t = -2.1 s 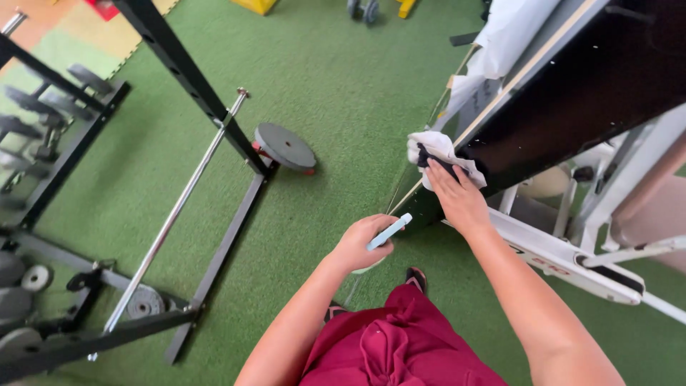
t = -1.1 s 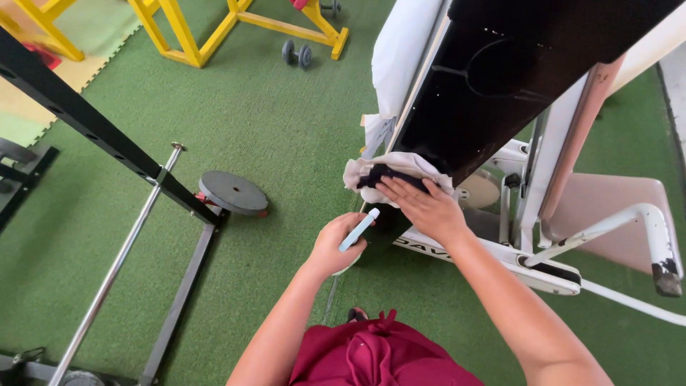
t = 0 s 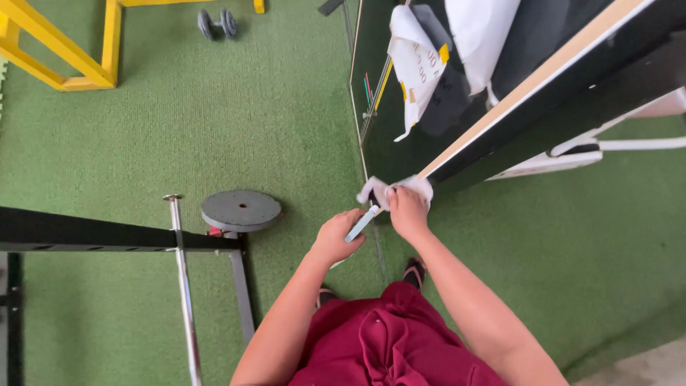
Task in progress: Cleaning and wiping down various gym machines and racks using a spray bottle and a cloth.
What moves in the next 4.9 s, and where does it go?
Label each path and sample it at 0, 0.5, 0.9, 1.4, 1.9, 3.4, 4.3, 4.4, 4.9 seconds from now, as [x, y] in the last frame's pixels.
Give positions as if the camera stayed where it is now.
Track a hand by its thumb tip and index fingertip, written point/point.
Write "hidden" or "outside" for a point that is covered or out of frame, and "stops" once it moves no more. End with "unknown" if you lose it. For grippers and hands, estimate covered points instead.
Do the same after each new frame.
pale green spray bottle: [357, 229] [318, 239] [303, 227] [308, 166] [320, 145] [294, 168] [282, 146] [284, 135] [291, 80]
black and white cleaning cloth: [392, 192] [336, 194] [414, 160] [389, 130] [388, 196] [402, 102] [289, 121] [292, 113] outside
left hand: [362, 235]/[364, 217] [324, 244]/[322, 228] [309, 232]/[309, 213] [314, 168]/[313, 154] [324, 149]/[323, 134] [299, 172]/[305, 156] [285, 152]/[282, 145] [288, 142]/[283, 134] [297, 83]/[296, 69]
right hand: [391, 191]/[392, 191] [357, 186]/[355, 195] [405, 184]/[406, 168] [384, 147]/[384, 138] [386, 207]/[384, 200] [393, 125]/[394, 108] [301, 116]/[294, 118] [304, 104]/[296, 109] outside

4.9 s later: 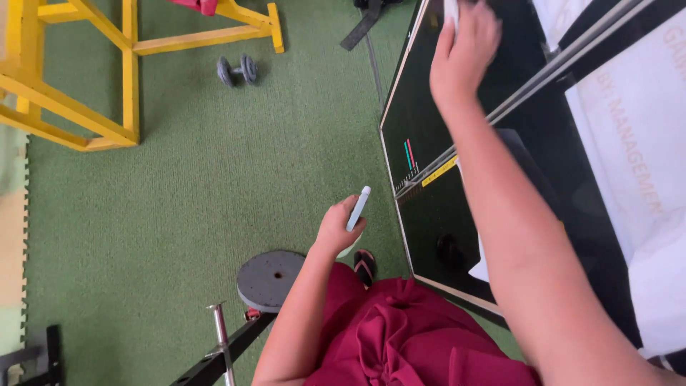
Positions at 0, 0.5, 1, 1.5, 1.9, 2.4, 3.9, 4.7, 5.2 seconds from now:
pale green spray bottle: [355, 218] [363, 192] [348, 147] [326, 118] [336, 106] [348, 98] [310, 117] [231, 115] [213, 81]
black and white cleaning cloth: [453, 13] [461, 66] [461, 20] [431, 83] [413, 117] [398, 125] [346, 133] [230, 85] [204, 53]
left hand: [362, 222]/[360, 205] [370, 196]/[370, 176] [351, 153]/[357, 132] [331, 123]/[336, 104] [340, 110]/[343, 93] [353, 101]/[353, 87] [312, 120]/[312, 106] [233, 115]/[228, 109] [220, 81]/[209, 76]
right hand: [445, 31]/[446, 18] [444, 99]/[448, 76] [448, 51]/[448, 21] [422, 105]/[422, 87] [409, 135]/[409, 125] [398, 142]/[397, 134] [356, 132]/[352, 132] [228, 80]/[227, 82] [194, 42]/[196, 56]

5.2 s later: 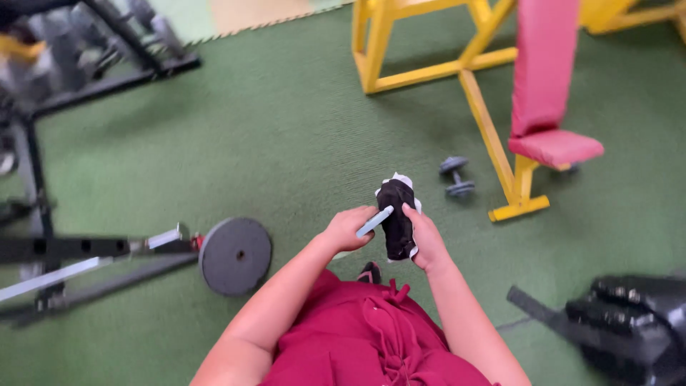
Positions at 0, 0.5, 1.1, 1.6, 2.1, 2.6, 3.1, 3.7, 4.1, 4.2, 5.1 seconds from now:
pale green spray bottle: [370, 225] [318, 232] [156, 241] [2, 299] outside outside outside outside outside outside [101, 344]
black and white cleaning cloth: [398, 216] [345, 207] [256, 204] outside [18, 230] outside [58, 249] [123, 244] [33, 234] [10, 236] [79, 250]
left hand: [370, 234]/[375, 220] [324, 238]/[322, 212] [155, 219]/[145, 217] outside outside outside outside outside outside outside [97, 334]/[53, 337]
right hand: [405, 206]/[394, 204] [350, 192]/[335, 199] [257, 183]/[242, 190] outside [23, 215]/[39, 233] outside [62, 232]/[71, 249] [109, 233]/[110, 252] [11, 209]/[13, 226] outside [103, 249]/[76, 256]

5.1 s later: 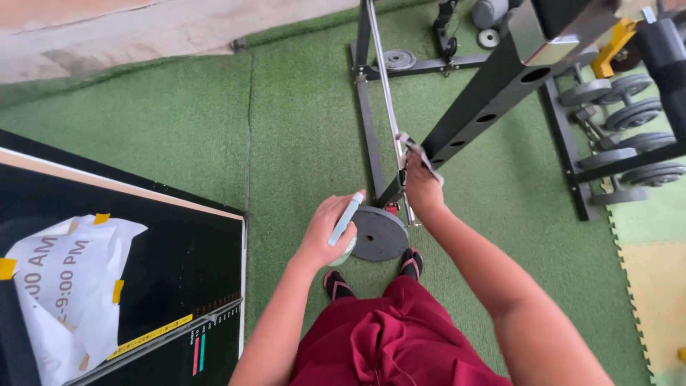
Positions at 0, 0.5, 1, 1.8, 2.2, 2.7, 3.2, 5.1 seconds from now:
pale green spray bottle: [343, 229] [374, 213] [380, 225] [424, 242] [462, 254] [548, 250] [541, 204] [492, 51]
black and white cleaning cloth: [419, 157] [454, 105] [400, 170] [446, 221] [479, 235] [570, 222] [566, 183] [477, 29]
left hand: [352, 224]/[359, 193] [383, 215]/[384, 187] [388, 228]/[388, 200] [427, 250]/[425, 236] [463, 259]/[460, 249] [558, 255]/[549, 244] [551, 210]/[545, 200] unknown
right hand: [416, 174]/[414, 153] [439, 131]/[446, 103] [413, 195]/[405, 184] [460, 231]/[447, 229] [487, 240]/[478, 238] [589, 224]/[572, 229] [588, 185]/[568, 186] [486, 41]/[468, 26]

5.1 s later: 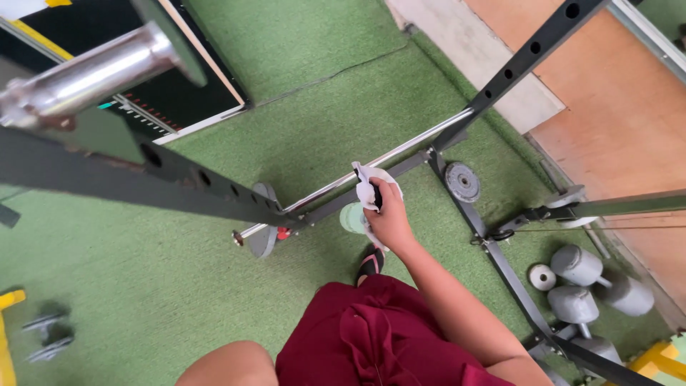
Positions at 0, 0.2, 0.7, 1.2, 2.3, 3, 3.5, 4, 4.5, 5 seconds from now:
pale green spray bottle: [357, 217] [343, 228] [311, 266] [317, 247] [331, 244] [378, 197] [372, 210] [365, 262] [402, 263] [469, 189]
black and white cleaning cloth: [374, 191] [362, 204] [321, 232] [325, 210] [307, 198] [462, 116] [380, 157] [369, 239] [403, 235] [534, 91]
right hand: [368, 207]/[371, 179] [354, 219]/[357, 191] [318, 249]/[322, 218] [331, 208]/[324, 196] [300, 222]/[291, 201] [465, 131]/[446, 120] [379, 174]/[369, 163] [386, 235]/[372, 231] [419, 232]/[405, 228] [552, 97]/[545, 80]

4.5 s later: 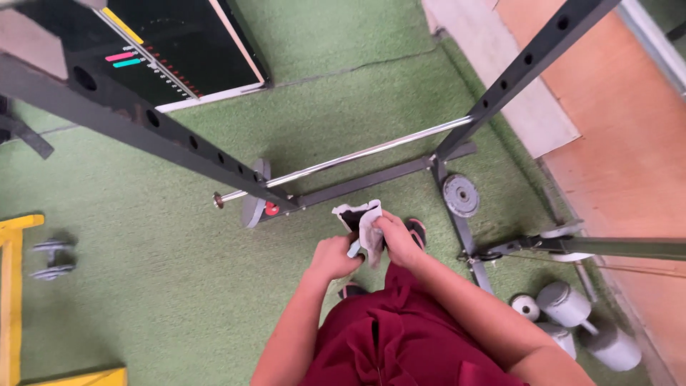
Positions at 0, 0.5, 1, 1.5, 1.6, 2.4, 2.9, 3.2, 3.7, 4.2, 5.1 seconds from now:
pale green spray bottle: [354, 250] [431, 191] [475, 161] [469, 154] [470, 154] [474, 147] [485, 145] [497, 138] [487, 153] [463, 174] [399, 262]
black and white cleaning cloth: [361, 223] [505, 101] outside outside outside outside outside outside [495, 106] [470, 137] [400, 195]
left hand: [361, 258]/[361, 237] [443, 193]/[439, 172] [490, 164]/[484, 139] [478, 162]/[479, 134] [479, 162]/[482, 133] [478, 157]/[485, 128] [490, 156]/[495, 129] [502, 146]/[506, 119] [489, 163]/[490, 137] [468, 181]/[460, 156] [413, 262]/[395, 244]
right hand: [376, 223]/[365, 217] [522, 110]/[518, 93] [561, 26]/outside outside outside outside outside outside [491, 97]/[528, 80] [469, 130]/[486, 119] [410, 192]/[393, 188]

